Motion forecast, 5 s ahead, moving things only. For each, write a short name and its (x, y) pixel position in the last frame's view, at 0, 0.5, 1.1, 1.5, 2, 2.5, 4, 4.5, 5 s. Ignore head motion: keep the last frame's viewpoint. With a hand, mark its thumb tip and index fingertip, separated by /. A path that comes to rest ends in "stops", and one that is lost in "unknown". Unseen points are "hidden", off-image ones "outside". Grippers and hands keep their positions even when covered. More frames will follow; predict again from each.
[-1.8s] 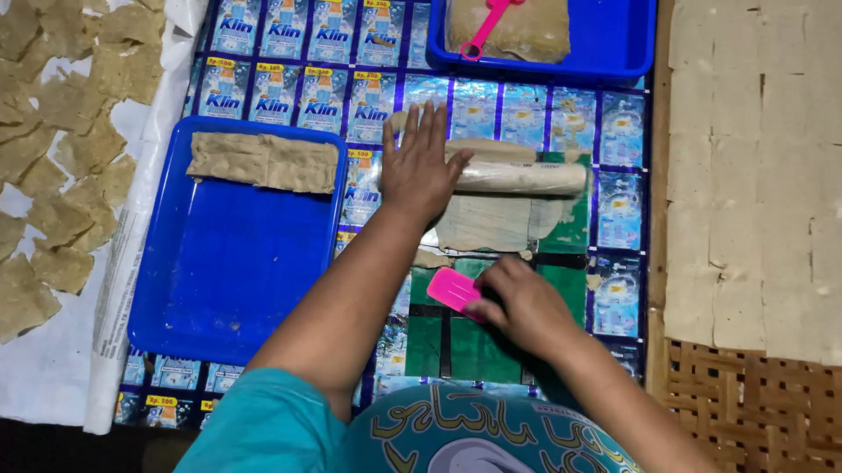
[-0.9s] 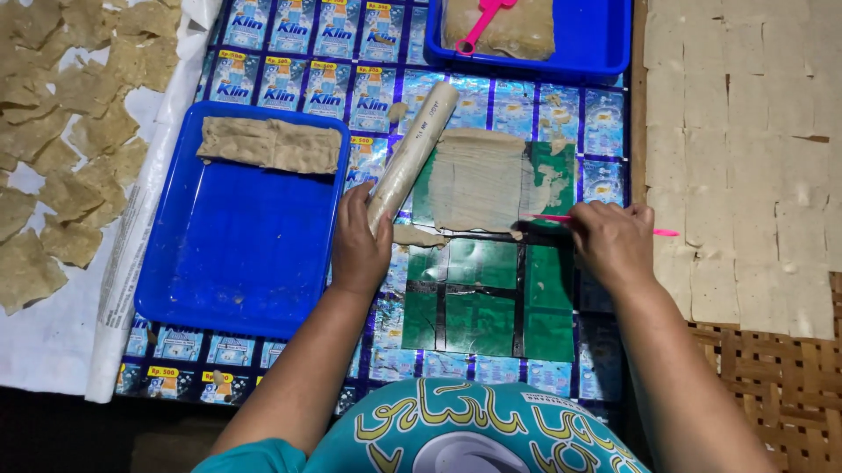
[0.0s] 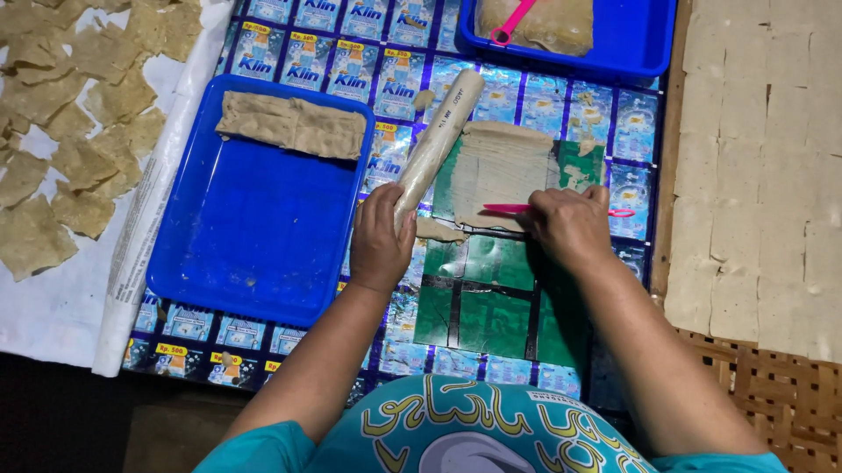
pink plastic spatula: (555, 210) (594, 216) (563, 288) (556, 277) (556, 240) (519, 244) (596, 186) (626, 172) (591, 167)
right hand: (532, 218)/(538, 214) (580, 207)/(581, 193) (555, 269)/(571, 267) (550, 256)/(562, 255) (552, 216)/(564, 216) (511, 219)/(524, 218) (580, 193)/(580, 173) (601, 178)/(601, 173) (564, 171)/(564, 173)

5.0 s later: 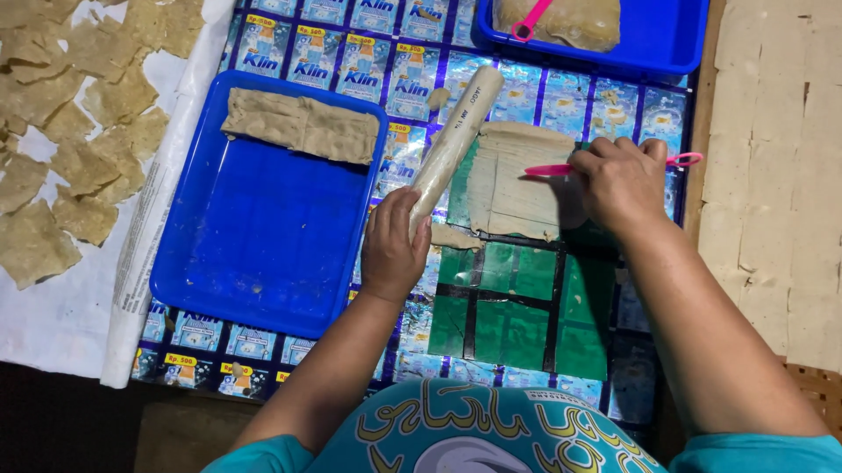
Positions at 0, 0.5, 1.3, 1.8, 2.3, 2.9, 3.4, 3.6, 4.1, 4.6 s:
pink plastic spatula: (609, 166) (590, 175) (641, 223) (649, 241) (604, 290) (541, 303) (626, 280) (617, 253) (636, 264) (614, 265)
cut square of dough: hidden hidden (533, 197) (533, 197) (533, 197) (533, 197) (533, 197) (537, 197) (525, 179) (534, 200)
left hand: (426, 217)/(419, 194) (427, 217)/(418, 194) (430, 219)/(422, 196) (429, 218)/(422, 194) (430, 219)/(422, 196) (432, 220)/(429, 197) (482, 229)/(484, 200) (553, 250)/(548, 193) (531, 181)/(524, 177) (521, 183)/(513, 172)
right hand: (580, 170)/(580, 171) (565, 175)/(557, 167) (615, 211)/(596, 206) (637, 217)/(645, 228) (592, 269)/(594, 283) (536, 309)/(514, 279) (613, 278)/(595, 267) (608, 248)/(583, 243) (618, 263)/(603, 240) (587, 206)/(555, 207)

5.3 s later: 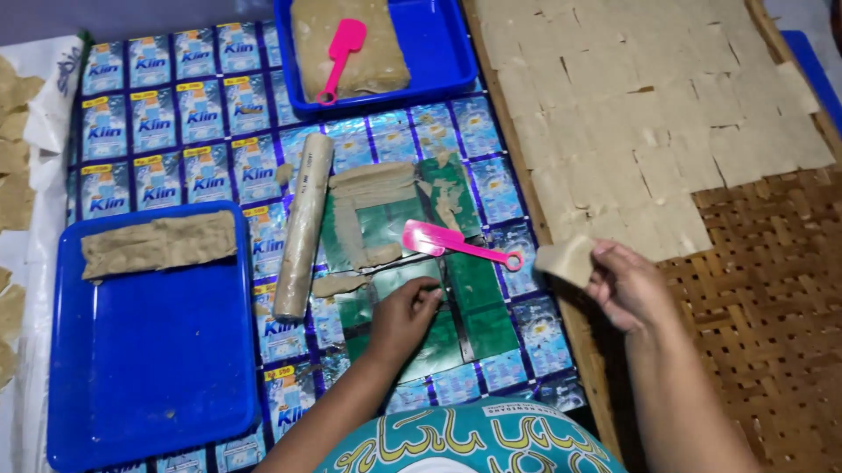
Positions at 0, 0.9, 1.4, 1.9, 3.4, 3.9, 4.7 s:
pink plastic spatula: (459, 246) (459, 246) (459, 246) (459, 246) (413, 196) (462, 216) (427, 215)
thin rolled dough sheet: (368, 188) (368, 188) (368, 188) (368, 188) (369, 181) (369, 186) (391, 179)
cut square of dough: (566, 260) (714, 207) (718, 212) (702, 210) hidden hidden hidden
left hand: (439, 298)/(436, 286) (431, 291)/(432, 282) (434, 292)/(436, 283) (436, 292)/(435, 283) (353, 279)/(344, 263) (339, 267)/(340, 253) (402, 209)/(389, 176)
right hand: (599, 251)/(594, 243) (734, 226)/(742, 213) (740, 230)/(741, 218) (697, 237)/(710, 218) (434, 209)/(410, 200) (466, 230)/(468, 231) (432, 241)/(435, 224)

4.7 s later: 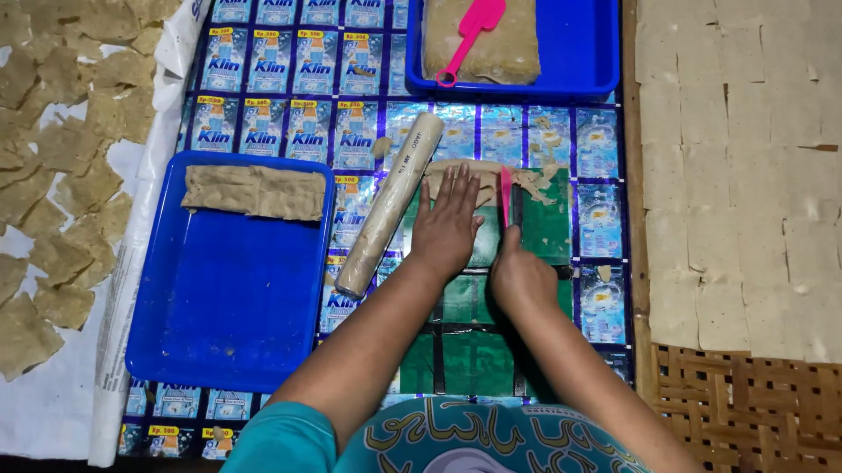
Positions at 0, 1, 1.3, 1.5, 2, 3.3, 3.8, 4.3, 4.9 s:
plastic-wrapped pipe rolling pin: (389, 205) (389, 205) (389, 205) (392, 185) (453, 192) (460, 200) (455, 209) (450, 202) (443, 174)
pink plastic spatula: (508, 229) (582, 205) stops
thin rolled dough sheet: (479, 181) (469, 183) (468, 188) (465, 192) hidden (444, 194) stops
left hand: (481, 216)/(477, 175) (447, 177)/(459, 171) (438, 199)/(455, 185) (402, 215)/(383, 166) (462, 213)/(467, 172) (421, 153)/(411, 181) (413, 185)/(406, 168) (410, 166)/(404, 138) (400, 130)/(386, 94)
right hand: (504, 257)/(512, 237) (490, 184)/(485, 173) (497, 205)/(483, 199) (521, 203)/(504, 196) (488, 163)/(506, 165) (491, 170)/(505, 184) (490, 191)/(494, 160) (481, 176)/(479, 142) (473, 132)/(478, 92)

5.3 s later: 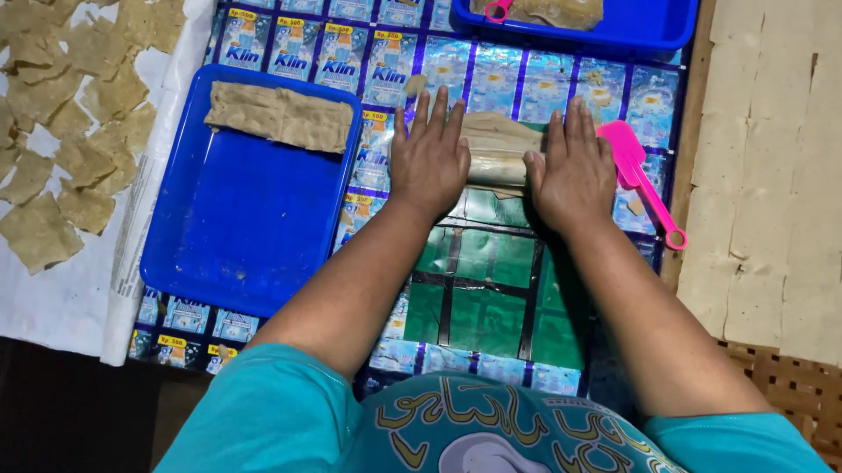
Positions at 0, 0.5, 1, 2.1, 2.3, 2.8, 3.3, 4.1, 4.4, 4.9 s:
plastic-wrapped pipe rolling pin: (499, 168) (495, 204) (491, 205) (500, 168) (502, 186) (506, 225) (406, 159) stops
pink plastic spatula: (642, 183) (642, 183) (642, 183) (642, 183) (642, 183) (658, 202) (660, 181) (619, 193) (582, 189) (598, 204)
left hand: (463, 143)/(457, 100) (458, 210)/(451, 172) (460, 203)/(453, 163) (463, 146)/(459, 104) (462, 186)/(462, 148) (467, 251)/(457, 205) (415, 227)/(385, 187) (416, 233)/(393, 196) stops
right hand: (529, 153)/(562, 112) (523, 226)/(556, 180) (518, 224)/(559, 177) (533, 148)/(555, 107) (531, 196)/(555, 149) (634, 177)/(647, 173) (629, 173)/(641, 158) (588, 195)/(590, 189) (554, 196)/(554, 189) (578, 188)/(600, 185)

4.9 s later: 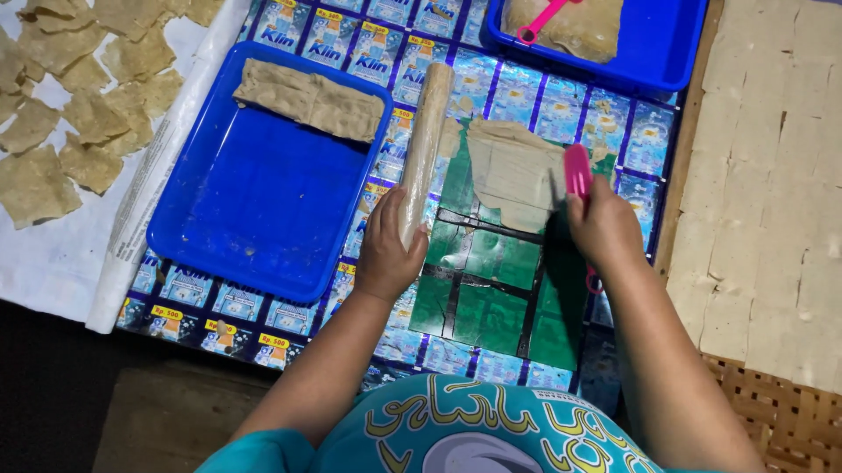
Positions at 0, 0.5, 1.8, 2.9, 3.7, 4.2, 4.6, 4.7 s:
pink plastic spatula: (585, 217) (559, 287) (565, 210) (489, 264) (501, 196) (643, 177) (640, 177) (635, 175)
right hand: (568, 202)/(586, 202) (553, 264)/(563, 273) (565, 189)/(582, 185) (488, 244)/(503, 237) (500, 176)/(514, 169) (619, 180)/(619, 167) (607, 175)/(612, 171) (604, 174)/(607, 170)

